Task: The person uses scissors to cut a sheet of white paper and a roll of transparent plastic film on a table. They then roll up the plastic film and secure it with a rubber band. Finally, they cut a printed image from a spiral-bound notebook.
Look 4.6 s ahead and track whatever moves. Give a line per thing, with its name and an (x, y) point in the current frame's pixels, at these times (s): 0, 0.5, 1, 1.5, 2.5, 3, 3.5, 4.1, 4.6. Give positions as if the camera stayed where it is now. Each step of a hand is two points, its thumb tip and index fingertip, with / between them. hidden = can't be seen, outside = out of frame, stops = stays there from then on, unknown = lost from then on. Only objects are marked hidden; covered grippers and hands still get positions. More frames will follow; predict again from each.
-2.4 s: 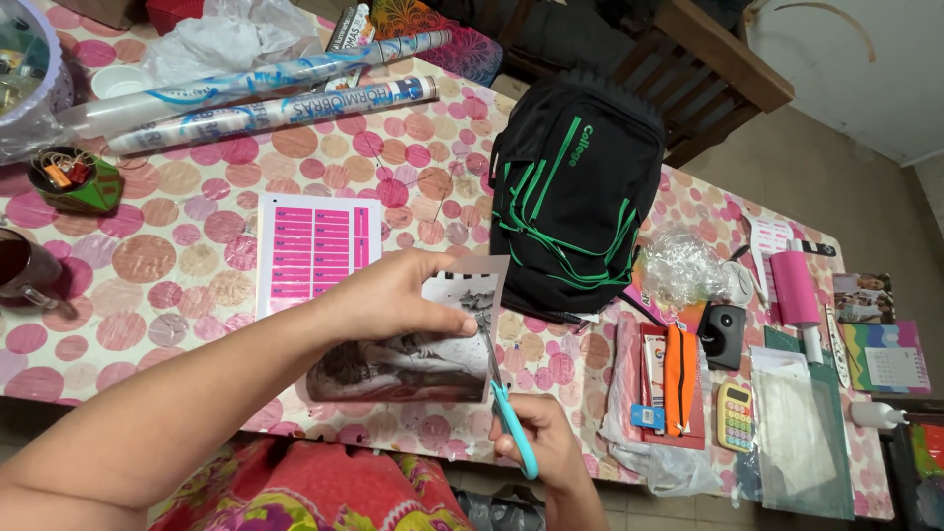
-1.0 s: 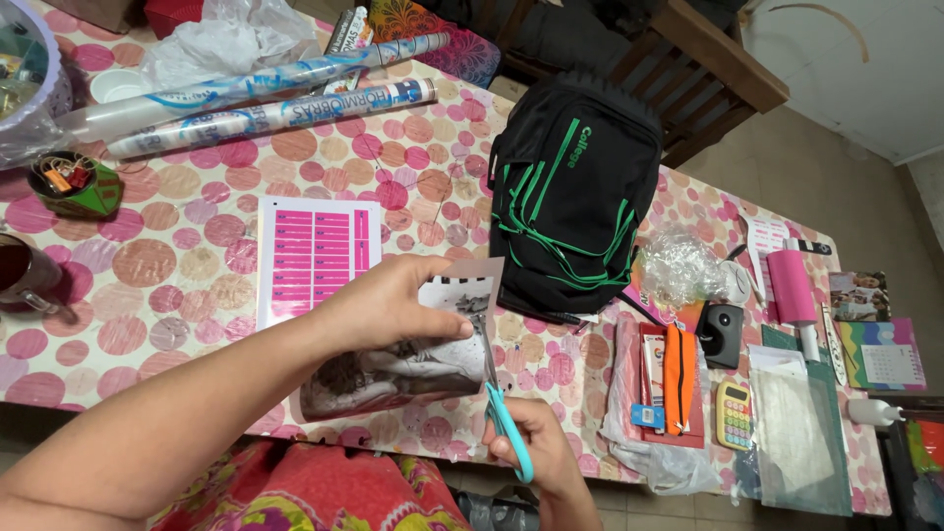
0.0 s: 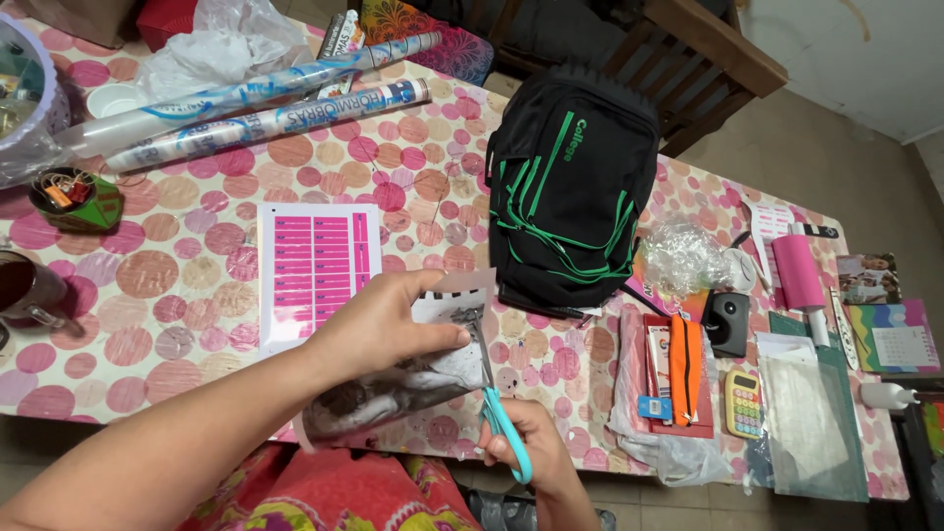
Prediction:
turquoise-handled scissors: (494, 404) (494, 400) (493, 399) (493, 397) (493, 397) (492, 398) (492, 396) (493, 391) (496, 385)
laminated black-and-white picture sheet: (410, 369) (410, 366) (407, 370) (408, 371) (412, 374) (411, 376) (411, 375) (406, 383) (408, 389)
left hand: (466, 337)/(477, 297) (467, 333)/(475, 297) (467, 334)/(476, 297) (469, 333)/(477, 296) (471, 333)/(478, 297) (470, 334)/(478, 294) (471, 334)/(477, 296) (472, 353)/(468, 328) (478, 370)/(481, 347)
right hand: (490, 440)/(483, 444) (490, 437)/(482, 442) (487, 436)/(484, 442) (486, 432)/(485, 442) (484, 430)/(481, 442) (482, 430)/(482, 443) (479, 427)/(480, 443) (477, 423)/(481, 440) (478, 418)/(478, 428)

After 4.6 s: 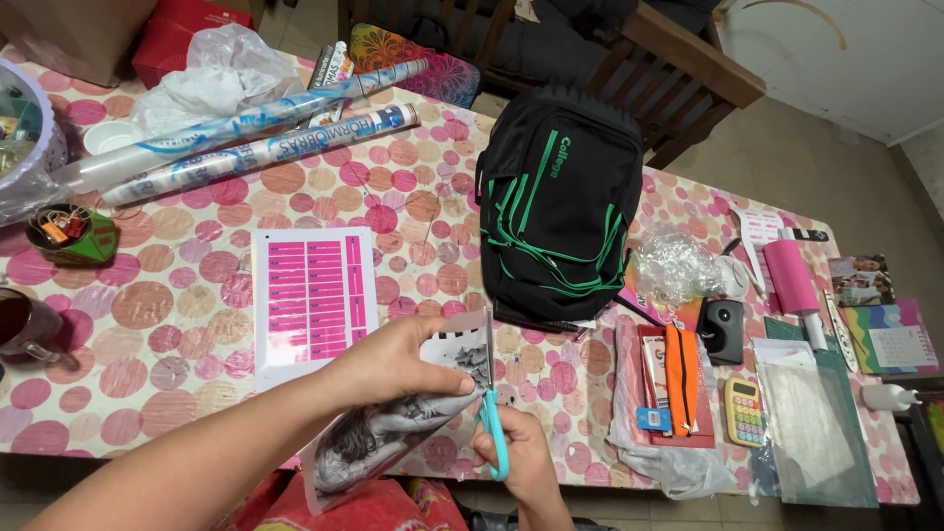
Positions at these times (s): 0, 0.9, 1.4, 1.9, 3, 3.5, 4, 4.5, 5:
turquoise-handled scissors: (491, 401) (605, 376) (602, 412) (566, 463) (562, 462) (556, 454) stops
laminated black-and-white picture sheet: (401, 409) (472, 382) (478, 380) (476, 372) (481, 395) (484, 397) (491, 407) (499, 416) (505, 426)
clear plastic strip with green lettering: hidden (375, 384) (391, 385) (384, 361) (384, 373) (403, 380) (415, 385) (424, 395) (429, 404)
left hand: (470, 387)/(472, 365) (412, 363)/(408, 340) (466, 344)/(465, 315) (455, 349)/(436, 343) (463, 363)/(447, 353) (481, 373)/(465, 366) (496, 381)/(475, 370) (503, 396)/(492, 385) (507, 406)/(494, 395)
right hand: (474, 435)/(475, 446) (542, 378)/(572, 366) (559, 420)/(568, 408) (565, 505)/(566, 500) (564, 507)/(580, 508) (557, 498)/(574, 496) (549, 493)/(561, 489) stops

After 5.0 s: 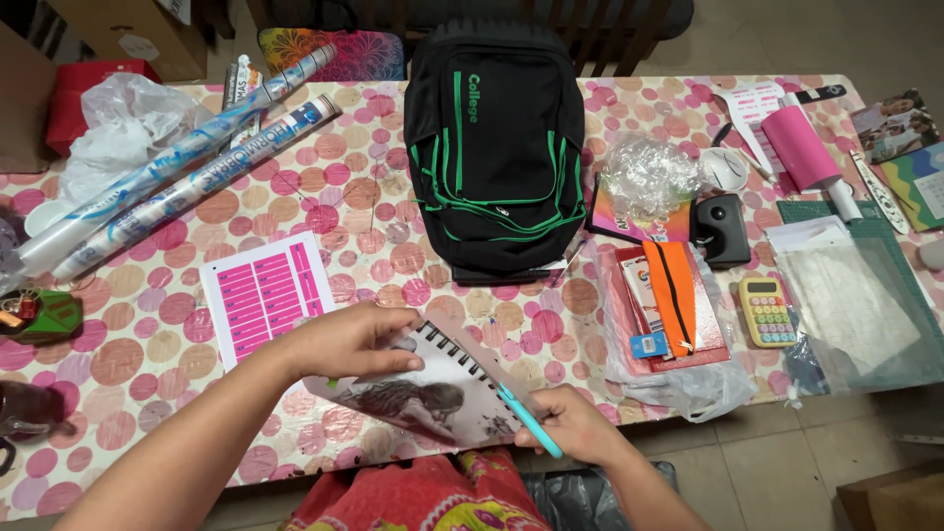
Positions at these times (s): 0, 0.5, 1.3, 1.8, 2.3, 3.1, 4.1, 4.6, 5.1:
turquoise-handled scissors: (510, 400) (507, 397) (526, 364) (558, 337) (622, 349) (460, 457) (465, 477) stops
laminated black-and-white picture sheet: (422, 388) (427, 398) (457, 392) (510, 376) (519, 378) (404, 385) (410, 381) stops
clear plastic strip with green lettering: (329, 385) (337, 388) (380, 372) (499, 295) (529, 299) (499, 377) stops
left hand: (417, 367)/(407, 359) (425, 375)/(416, 367) (456, 366)/(446, 356) (445, 318)/(441, 294) (453, 355)/(463, 392) (384, 434)/(361, 405) (378, 436)/(365, 408) (380, 438)/(369, 411) (426, 459)/(435, 422)
right hand: (513, 441)/(523, 436) (507, 435)/(520, 435) (509, 397)/(518, 388) (516, 357)/(539, 339) (557, 362)/(584, 342) (444, 463)/(448, 469) (461, 488)/(454, 519) (458, 489)/(453, 521) (459, 499)/(458, 525)

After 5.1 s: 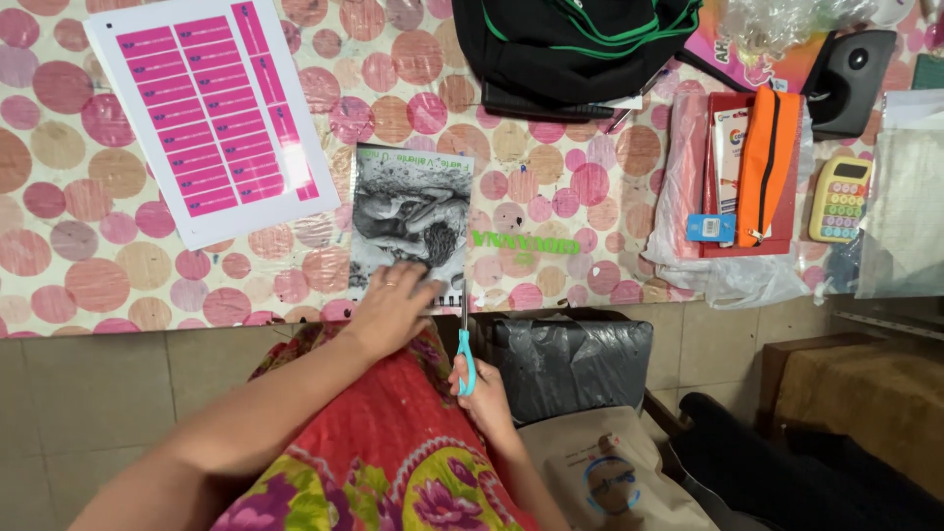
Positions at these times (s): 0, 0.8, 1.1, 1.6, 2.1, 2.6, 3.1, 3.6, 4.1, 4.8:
turquoise-handled scissors: (465, 339) (466, 332) (468, 322) (468, 315) (467, 305) (467, 297) (465, 286) (466, 272) (465, 261) (515, 278)
laminated black-and-white picture sheet: (410, 226) (405, 234) (405, 240) (403, 255) (403, 257) (404, 260) (404, 267) (405, 269) (403, 270) (379, 251)
clear plastic strip with green lettering: (525, 243) (523, 246) (524, 251) (523, 257) (520, 264) (520, 269) (519, 274) (518, 275) (520, 271) (510, 264)
left hand: (427, 318)/(441, 282) (453, 309)/(454, 305) (451, 314)/(452, 313) (452, 327)/(449, 325) (447, 334)/(443, 334) (447, 339)/(444, 338) (444, 345)/(440, 345) (445, 348)/(439, 349) (443, 354)/(436, 354) (412, 333)/(409, 315)
right hand: (458, 357)/(454, 379) (460, 342)/(453, 366) (461, 332)/(454, 358) (460, 323)/(453, 351) (459, 317)/(454, 344) (456, 311)/(453, 329) (456, 301)/(455, 320) (454, 286)/(453, 306) (454, 276)/(456, 293) (479, 296)/(518, 294)

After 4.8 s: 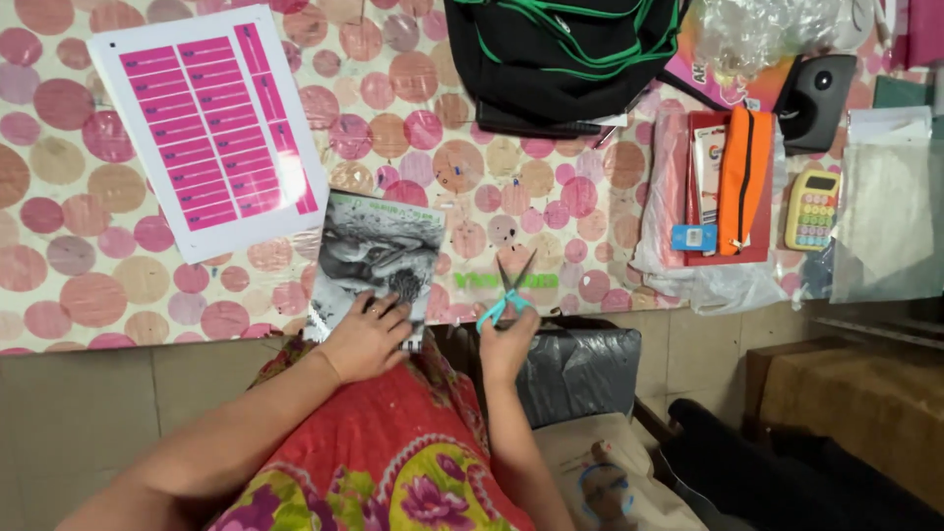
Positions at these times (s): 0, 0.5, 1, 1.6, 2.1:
turquoise-handled scissors: (510, 294) (522, 329) (572, 308) (473, 353) (446, 353)
clear plastic strip with green lettering: (504, 280) (515, 292) (515, 289) (439, 184) (395, 232)
left hand: (410, 349)/(407, 331) (481, 304)/(494, 277) (511, 303)/(537, 270) (443, 232)/(448, 150) (401, 274)/(401, 175)
right hand: (475, 311)/(513, 310) (484, 320)/(506, 333) (529, 325)/(554, 310) (466, 387)/(451, 395) (434, 387)/(427, 401)

